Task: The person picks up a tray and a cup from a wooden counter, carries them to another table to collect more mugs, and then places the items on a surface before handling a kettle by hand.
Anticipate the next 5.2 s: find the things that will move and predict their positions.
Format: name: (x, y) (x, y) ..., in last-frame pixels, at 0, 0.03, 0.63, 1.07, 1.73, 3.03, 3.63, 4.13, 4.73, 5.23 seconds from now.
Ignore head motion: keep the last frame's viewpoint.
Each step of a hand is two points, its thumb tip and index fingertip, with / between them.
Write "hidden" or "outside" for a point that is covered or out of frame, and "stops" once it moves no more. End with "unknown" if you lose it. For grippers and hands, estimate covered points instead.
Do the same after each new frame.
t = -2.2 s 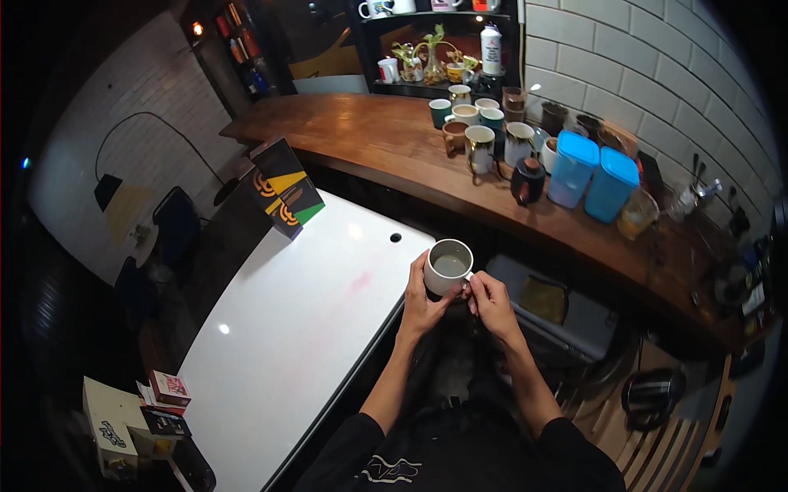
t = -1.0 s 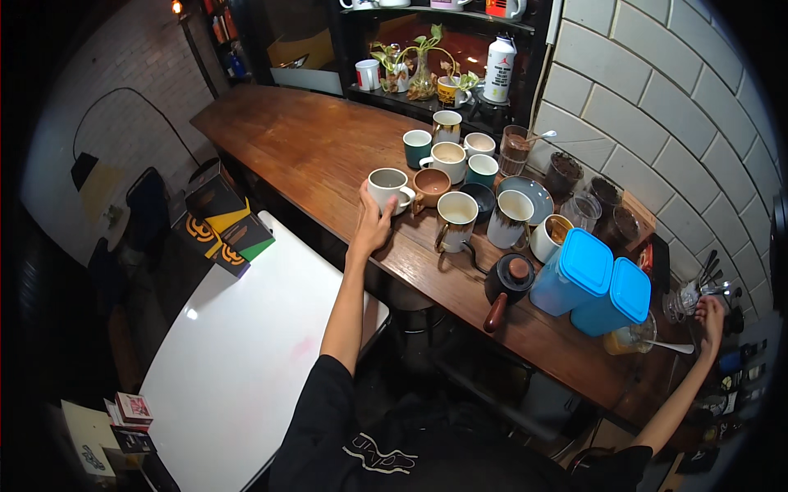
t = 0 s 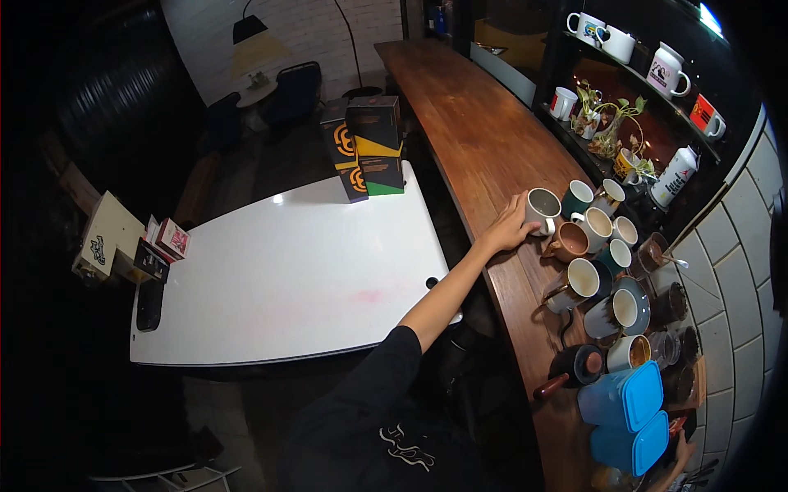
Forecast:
tall gray mug with gold handle: (575, 284) (575, 284) (575, 284) (575, 284) (575, 284) (570, 286) (571, 285) (562, 290) (558, 295) (540, 290)
left hand: (539, 226)/(528, 190) (540, 226)/(528, 190) (543, 224)/(530, 191) (586, 266)/(593, 253) (581, 302)/(597, 279) (569, 308)/(584, 267) (567, 309)/(587, 258) (555, 314)/(580, 260) (554, 316)/(578, 269) (538, 308)/(563, 271)
right hand: (671, 433)/(675, 447) (670, 433)/(675, 447) (693, 465)/(695, 467) unknown

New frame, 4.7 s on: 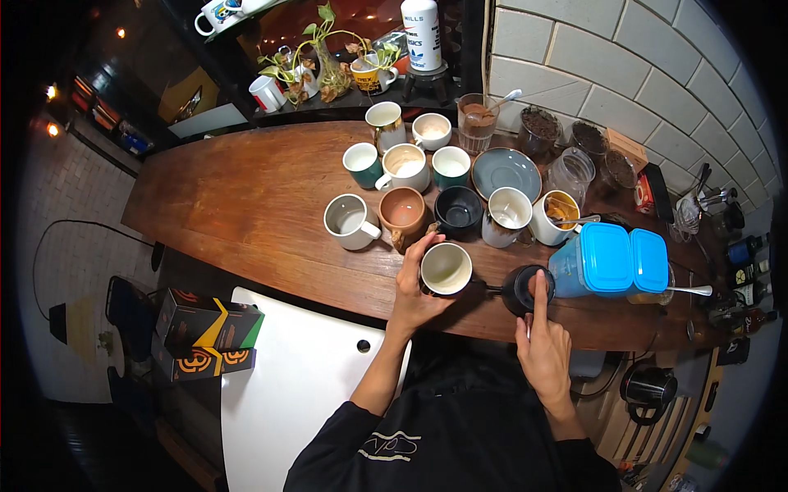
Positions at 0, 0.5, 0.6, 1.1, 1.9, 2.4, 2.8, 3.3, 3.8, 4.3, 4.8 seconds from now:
tall gray mug with gold handle: (445, 271) (427, 296) (423, 297) (421, 298) (440, 261) (447, 249) stops
left hand: (462, 284)/(433, 234) (445, 301)/(426, 263) (440, 305)/(424, 267) (440, 307)/(421, 264) (468, 273)/(429, 228) (473, 257)/(435, 220) (443, 274)/(416, 236) (429, 275)/(422, 255) (582, 382)/(582, 383) (629, 428)/(633, 422) (639, 416)/(638, 401)
right hand: (524, 322)/(549, 274) (528, 316)/(552, 274) (530, 315)/(552, 275) (531, 313)/(551, 274) (529, 308)/(549, 269) (531, 292)/(547, 255) (534, 303)/(563, 277) (533, 315)/(558, 293) (587, 390)/(605, 375) (618, 465)/(623, 462) outside

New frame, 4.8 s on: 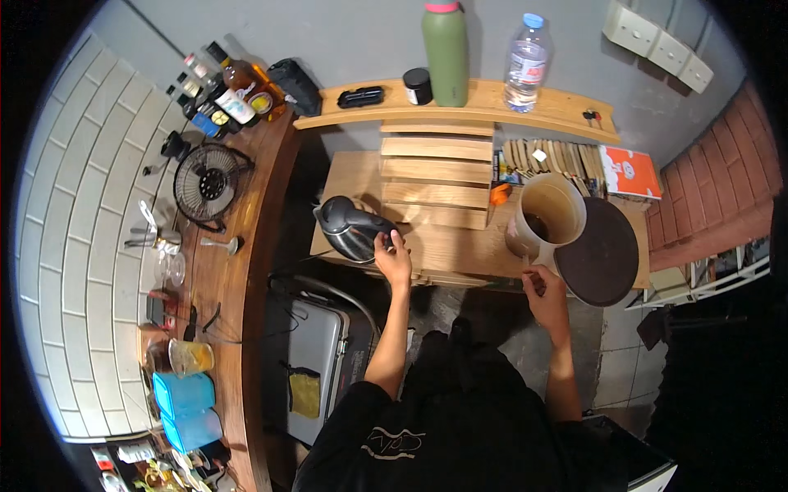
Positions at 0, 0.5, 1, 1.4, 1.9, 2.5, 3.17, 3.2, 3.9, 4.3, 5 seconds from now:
translucent plastic pitcher: (545, 216) (545, 216) (545, 216) (545, 216) (545, 216) (545, 216) (544, 213) (543, 212) (542, 222) (501, 259) (437, 441)
left hand: (393, 233)/(380, 234) (399, 235)/(387, 227) (371, 252)/(372, 243) (385, 244)/(382, 232) (398, 240)/(385, 226) (456, 240)/(463, 235) (521, 194)/(517, 183) (521, 192)/(517, 182) (509, 215)/(507, 204) (439, 275)/(440, 256) outside/(399, 472)
right hand: (521, 277)/(522, 272) (424, 233)/(426, 223) (389, 209)/(388, 219) (392, 211)/(388, 217) (399, 228)/(402, 213) (512, 244)/(523, 240) (566, 262)/(570, 248) (569, 260)/(573, 245) (564, 257)/(569, 243) (543, 286)/(544, 261) (486, 432)/(476, 420)

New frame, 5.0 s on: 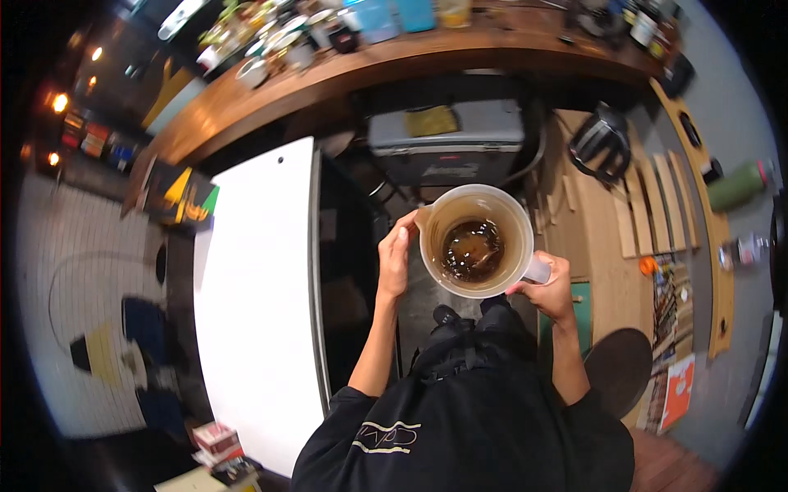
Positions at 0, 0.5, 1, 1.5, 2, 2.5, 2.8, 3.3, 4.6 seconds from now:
translucent plastic pitcher: (475, 242) (386, 262) (363, 273) (350, 286) (403, 211) (580, 244) (631, 295) (649, 312) (655, 303)
left hand: (403, 227)/(423, 211) (338, 297)/(348, 274) (342, 309)/(336, 295) (331, 319)/(313, 308) (368, 221)/(364, 194) (555, 225)/(560, 198) (615, 267)/(620, 250) (630, 314)/(640, 286) (553, 190)/(557, 183)
right hand: (508, 287)/(519, 273) (423, 274)/(423, 258) (393, 263)/(389, 258) (370, 260)/(383, 262) (436, 219)/(442, 230) (594, 280)/(585, 284) (630, 327)/(619, 332) (643, 343)/(633, 345) (613, 164)/(621, 163)

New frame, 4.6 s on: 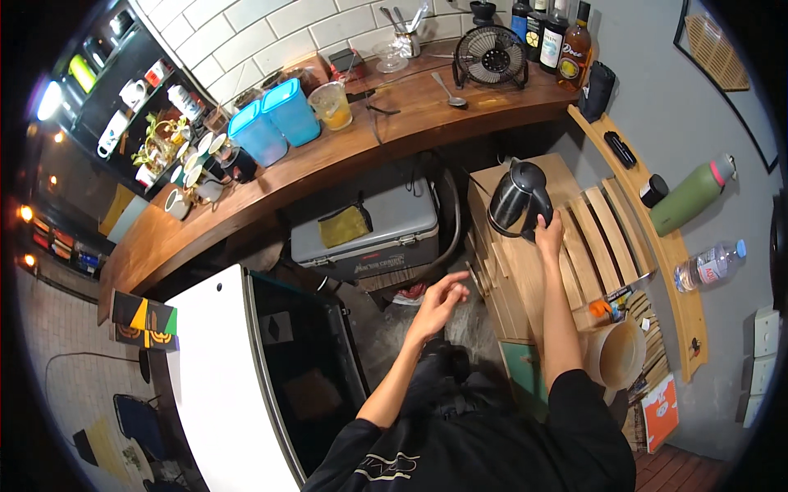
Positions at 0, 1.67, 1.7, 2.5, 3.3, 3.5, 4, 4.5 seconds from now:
black and steel electric kettle: (518, 199) (520, 191) (521, 191) (520, 190) (521, 191) (522, 190) (523, 188) (529, 187)
left hand: (464, 284)/(470, 272) (532, 229)/(533, 206) (530, 230)/(531, 208) (507, 226)/(505, 212) (486, 203)/(484, 194) (488, 198)/(481, 193) (490, 186)/(488, 176) (530, 180)/(533, 168)
right hand: (539, 215)/(549, 209) (528, 224)/(528, 228) (528, 225)/(529, 227) (504, 230)/(513, 225) (542, 244)/(541, 240) (548, 238)/(547, 235) (554, 227)/(551, 225) (564, 223)/(562, 219)

